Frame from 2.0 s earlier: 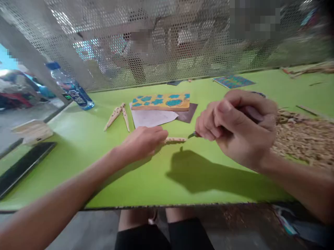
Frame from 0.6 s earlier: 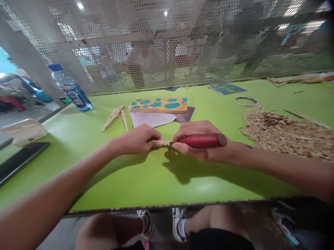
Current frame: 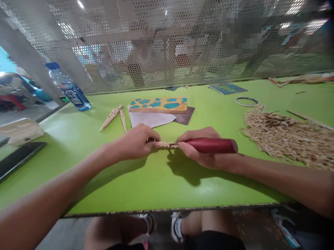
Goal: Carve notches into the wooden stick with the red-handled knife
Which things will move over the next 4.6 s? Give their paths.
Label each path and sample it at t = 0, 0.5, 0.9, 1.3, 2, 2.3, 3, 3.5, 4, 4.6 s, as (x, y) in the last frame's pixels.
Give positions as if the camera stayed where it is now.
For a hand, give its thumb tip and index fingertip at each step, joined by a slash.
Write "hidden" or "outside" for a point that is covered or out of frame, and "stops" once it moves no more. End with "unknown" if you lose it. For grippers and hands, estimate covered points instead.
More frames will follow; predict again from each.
red-handled carving knife: (201, 145) (201, 149) (201, 156) (199, 133) (200, 137) (202, 169) (203, 160) (197, 138) (200, 149) (198, 132)
left hand: (160, 145)/(158, 150) (158, 146)/(154, 153) (159, 147)/(155, 152) (158, 146)/(155, 152) (158, 146)/(155, 152) (156, 147)/(154, 153) (158, 148)/(153, 153) (157, 149)/(152, 154) stops
right hand: (179, 146)/(179, 152) (180, 149)/(177, 153) (179, 155)/(175, 158) (178, 135)/(178, 143) (177, 140)/(177, 146) (181, 165)/(174, 164) (179, 158)/(174, 160) (175, 145)/(177, 152) (177, 151)/(176, 158) (178, 132)/(179, 143)

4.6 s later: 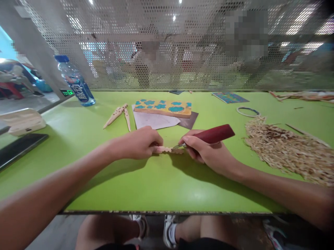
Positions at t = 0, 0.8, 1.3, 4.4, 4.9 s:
red-handled carving knife: (202, 138) (202, 138) (193, 140) (157, 151) (177, 129)
right hand: (183, 136)/(183, 146) (184, 137)/(184, 146) (173, 142)/(174, 137) (138, 161)/(162, 160) (147, 135)/(170, 144)

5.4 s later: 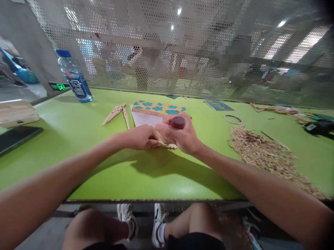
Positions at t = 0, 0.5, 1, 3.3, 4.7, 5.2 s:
red-handled carving knife: (177, 124) (184, 123) (183, 137) (184, 124) (185, 128) (181, 129)
left hand: (155, 145)/(150, 148) (156, 145)/(149, 149) (155, 145)/(148, 147) (155, 141)/(149, 145) (157, 140)/(151, 145) (154, 138)/(151, 142)
right hand: (153, 130)/(169, 138) (179, 110)/(189, 121) (160, 140)/(177, 149) (170, 118)/(177, 134) (170, 122)/(175, 136) (161, 127)/(172, 139)

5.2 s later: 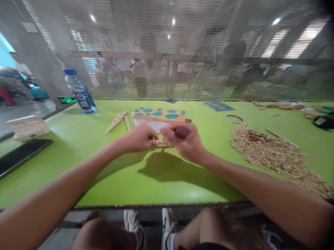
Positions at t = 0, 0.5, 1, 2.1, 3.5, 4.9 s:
red-handled carving knife: (178, 133) (171, 131) (162, 147) (163, 144) (162, 144) (162, 141)
notched wooden stick: (158, 143) (146, 122) stops
left hand: (156, 143)/(153, 147) (152, 112)/(151, 112) (148, 111)/(147, 118) (147, 109)/(145, 116) (146, 110)/(146, 117) (151, 109)/(146, 116)
right hand: (159, 132)/(171, 143) (158, 129)/(157, 134) (154, 148)/(149, 146) (153, 142)/(153, 140) (152, 141)/(153, 140) (157, 143)/(158, 149)

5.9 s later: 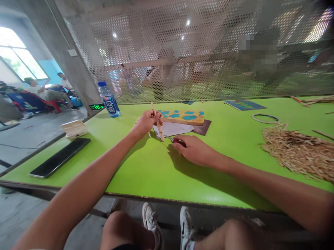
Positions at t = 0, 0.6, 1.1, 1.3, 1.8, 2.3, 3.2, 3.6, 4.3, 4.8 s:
notched wooden stick: (158, 122) (159, 125) (161, 126) (161, 126) (161, 124) (164, 123) stops
left hand: (161, 114)/(160, 116) (163, 120)/(161, 117) (166, 121)/(164, 117) (166, 121)/(164, 117) (165, 120)/(164, 117) (168, 121)/(167, 119) stops

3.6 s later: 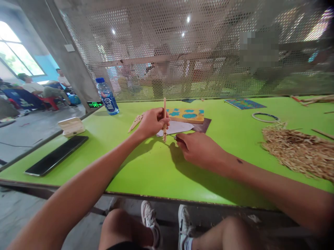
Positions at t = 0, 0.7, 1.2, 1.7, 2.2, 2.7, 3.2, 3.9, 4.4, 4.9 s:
red-handled carving knife: (181, 140) (182, 140) (182, 140) (183, 138) (187, 136) (191, 127) (196, 126) (207, 103) (210, 105) (208, 107)
notched wooden stick: (165, 120) (164, 119) (163, 119) (165, 118) (162, 119) (164, 121) (167, 116) (175, 133) (195, 143) (192, 142)
left hand: (170, 120)/(168, 119) (170, 120)/(167, 118) (168, 120)/(167, 118) (168, 120)/(168, 118) (167, 122)/(165, 117) (171, 127)/(167, 127) (182, 124)/(177, 121) (186, 122)/(186, 123) (202, 142)/(193, 143) (197, 141)/(191, 143)
right hand: (180, 143)/(180, 146) (178, 140)/(178, 146) (177, 140)/(177, 145) (176, 140)/(182, 146) (180, 135)/(185, 141) (185, 125)/(187, 132) (183, 123)/(187, 128) (191, 112)/(195, 104) (195, 111)/(193, 104) (191, 114)/(191, 107)

